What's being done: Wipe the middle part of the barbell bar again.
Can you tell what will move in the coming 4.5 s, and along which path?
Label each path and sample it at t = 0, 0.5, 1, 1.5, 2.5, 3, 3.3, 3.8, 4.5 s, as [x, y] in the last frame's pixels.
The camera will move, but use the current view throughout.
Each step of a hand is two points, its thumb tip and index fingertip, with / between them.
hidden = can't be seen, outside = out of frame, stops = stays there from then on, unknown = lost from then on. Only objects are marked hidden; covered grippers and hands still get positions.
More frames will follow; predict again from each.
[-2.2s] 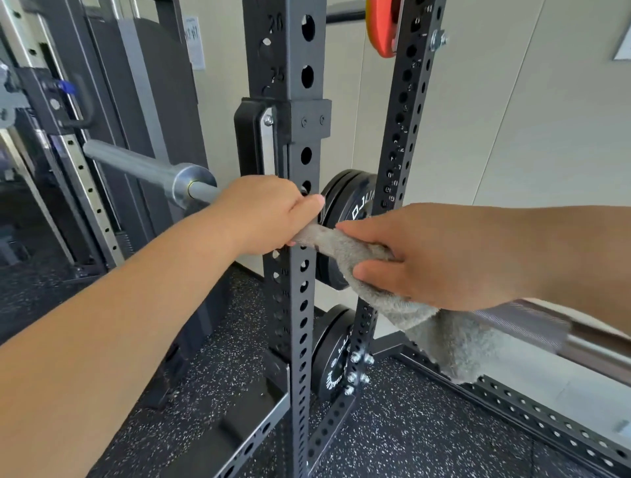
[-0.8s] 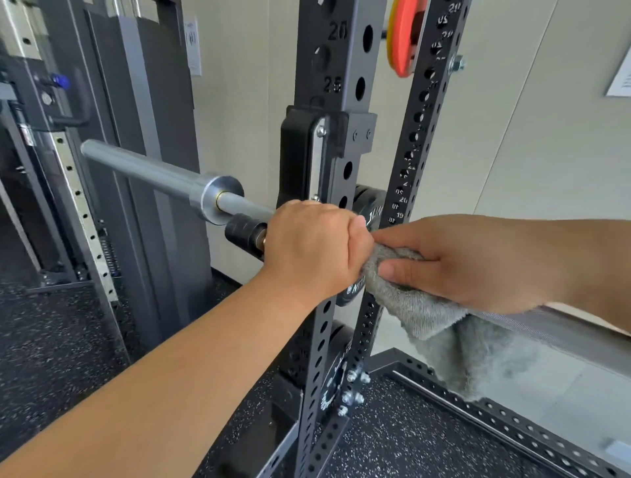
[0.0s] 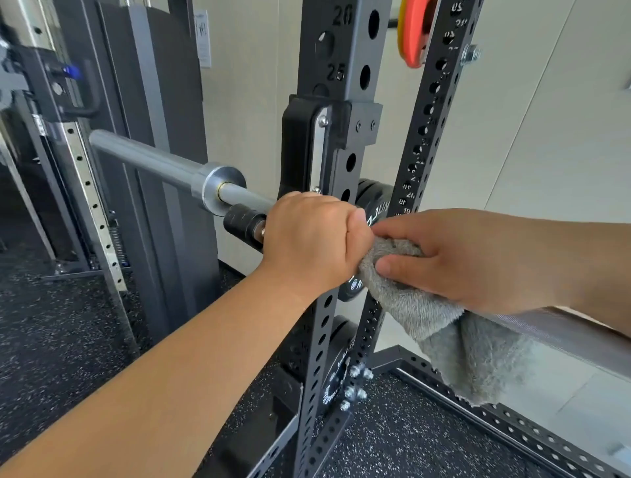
gray cleaning cloth: [439, 323] [424, 317] [399, 297] [387, 280] [426, 316] [393, 285] [444, 316] [437, 320] [415, 309]
left hand: [350, 208]/[337, 237] [349, 209]/[336, 242] [359, 201]/[334, 243] [360, 193]/[330, 223] [363, 190]/[330, 232] [357, 205]/[347, 247] [363, 205]/[349, 239] [358, 215]/[357, 240] [360, 205]/[336, 241]
right hand: [369, 246]/[361, 247] [382, 265]/[383, 252] [379, 250]/[372, 225] [382, 255]/[368, 211] [370, 242]/[370, 244] [369, 252]/[369, 226] [375, 248]/[385, 264] [378, 256]/[377, 258] [414, 268]/[404, 256]

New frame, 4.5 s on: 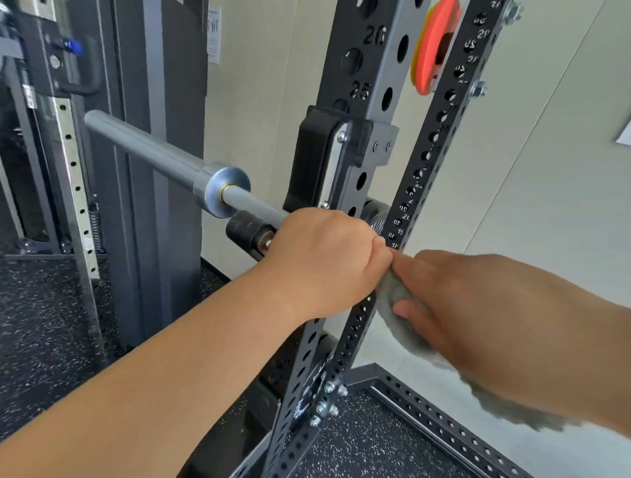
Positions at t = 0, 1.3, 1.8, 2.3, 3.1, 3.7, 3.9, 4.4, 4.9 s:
gray cleaning cloth: [419, 343] [442, 363] [439, 359] [429, 348] [439, 358] [408, 326] [449, 369] [432, 348] [437, 354]
silver barbell: [330, 246] [327, 246] [328, 248] [326, 249] [336, 249] [338, 254] [340, 251] [342, 252] [332, 248]
left hand: [373, 229]/[343, 262] [358, 255]/[356, 249] [364, 228]/[340, 260] [364, 237]/[354, 255] [365, 238]/[353, 256] [375, 251]/[368, 261] [367, 247]/[359, 261] [381, 240]/[346, 269] [381, 226]/[349, 253]
right hand: [422, 300]/[411, 286] [389, 297]/[377, 291] [376, 285]/[387, 279] [369, 282]/[388, 274] [381, 283]/[389, 277] [399, 301]/[397, 297] [384, 271]/[375, 257] [383, 283]/[390, 276] [387, 287]/[396, 274]

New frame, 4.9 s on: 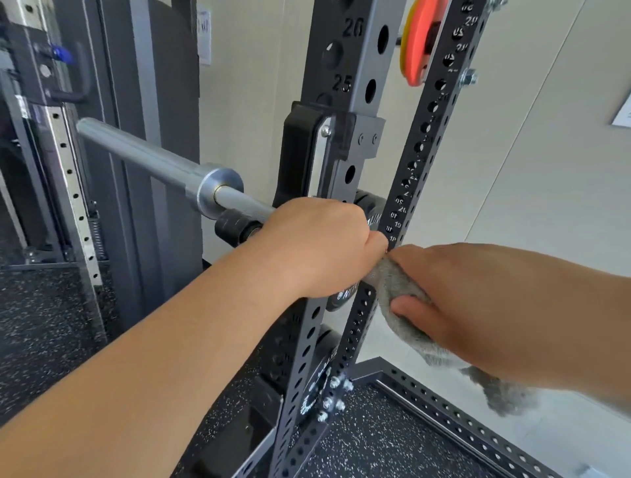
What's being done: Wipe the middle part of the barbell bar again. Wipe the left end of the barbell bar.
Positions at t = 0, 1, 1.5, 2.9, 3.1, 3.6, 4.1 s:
gray cleaning cloth: [424, 340] [398, 325] [346, 296] [337, 291] [299, 256] [325, 283] [316, 283]
silver barbell: [320, 241] [316, 240] [274, 221] [257, 211] stops
left hand: [368, 218]/[337, 246] [349, 224]/[336, 254] [219, 174]/[239, 191] [241, 178]/[226, 205] [251, 168]/[233, 192] [232, 206]/[242, 194] [233, 189]/[241, 196]
right hand: [373, 277]/[383, 264] [356, 261]/[359, 249] [318, 261]/[306, 202] [277, 228]/[266, 200] [297, 245]/[260, 191] [278, 239]/[259, 202] [295, 253]/[259, 193]

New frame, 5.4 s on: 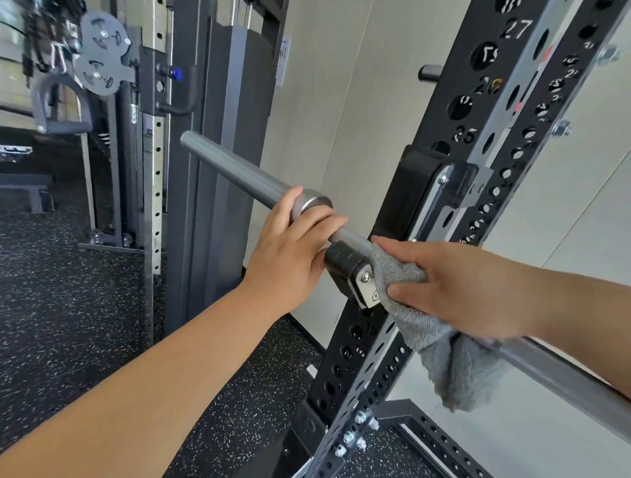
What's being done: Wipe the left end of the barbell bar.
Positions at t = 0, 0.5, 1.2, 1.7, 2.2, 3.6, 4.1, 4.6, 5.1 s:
gray cleaning cloth: [431, 333] [410, 311] [400, 291] [424, 332] [435, 341] [413, 319] [429, 318] [398, 270] [355, 276]
silver barbell: [355, 242] [352, 241] [354, 241] [346, 235] [348, 236] [352, 238] [357, 240] [354, 239] [334, 227]
left hand: [318, 245]/[338, 219] [333, 223]/[337, 222] [323, 235]/[339, 223] [322, 242]/[343, 212] [330, 228]/[338, 219] [327, 230]/[334, 225] [326, 227]/[332, 223] [324, 219]/[331, 223] [312, 243]/[326, 207]
right hand: [387, 286]/[364, 238] [411, 327]/[375, 228] [416, 298]/[371, 233] [377, 275]/[350, 227] [390, 281]/[356, 223] [425, 338]/[367, 242] [410, 286]/[377, 263] [403, 249]/[406, 262] [354, 245]/[356, 248]

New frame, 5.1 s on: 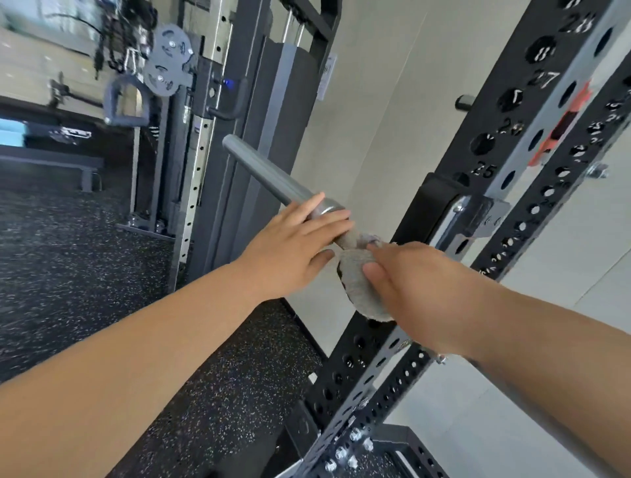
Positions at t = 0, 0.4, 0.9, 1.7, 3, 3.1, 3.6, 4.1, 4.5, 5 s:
gray cleaning cloth: [363, 286] [355, 268] [364, 259] [340, 246] [353, 249] [342, 242] [341, 243] stops
silver barbell: [350, 239] [348, 237] [346, 234] [339, 231] stops
left hand: [328, 251]/[345, 220] [328, 228]/[334, 200] [330, 231]/[339, 204] [322, 229]/[336, 202] [330, 220]/[334, 204] [330, 219]/[334, 204] [327, 222]/[331, 202] [325, 228]/[330, 203] [325, 224]/[330, 203] [315, 198]/[335, 202]
right hand: [365, 258]/[367, 260] [338, 229]/[350, 248] [333, 229]/[342, 243] [328, 225]/[349, 238] [335, 232]/[361, 241] [330, 229]/[352, 234] [326, 230]/[350, 235] [326, 226]/[356, 234] [332, 230]/[354, 238] [330, 227]/[361, 232]

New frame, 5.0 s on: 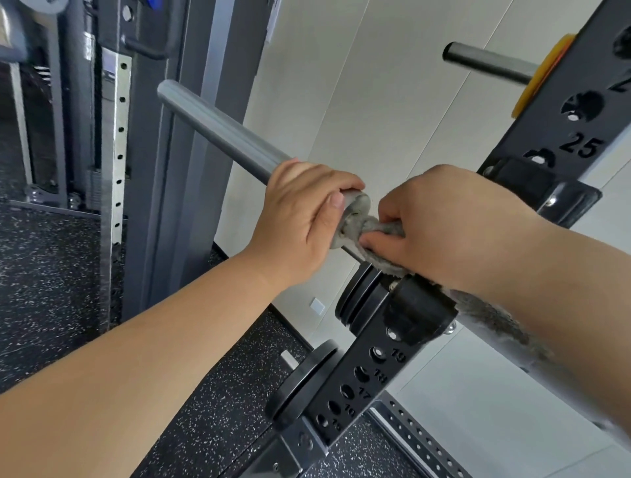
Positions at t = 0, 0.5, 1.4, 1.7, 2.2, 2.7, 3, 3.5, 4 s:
gray cleaning cloth: [380, 258] [382, 259] [377, 254] [372, 251] [366, 258] [382, 253] [392, 257] [375, 245] [378, 247]
left hand: [332, 185]/[353, 187] [332, 199]/[345, 188] [339, 184]/[354, 187] [342, 183]/[356, 187] [344, 181]/[355, 185] [343, 183]/[355, 186] [344, 183]/[356, 187] [340, 182]/[352, 185] [337, 185]/[351, 185]
right hand: [362, 228]/[406, 235] [350, 227]/[408, 235] [363, 234]/[408, 244] [375, 245]/[371, 243] [371, 264]/[350, 279] [380, 243]/[364, 243] [383, 236]/[382, 238] [373, 235]/[394, 239] [374, 241]/[407, 248]

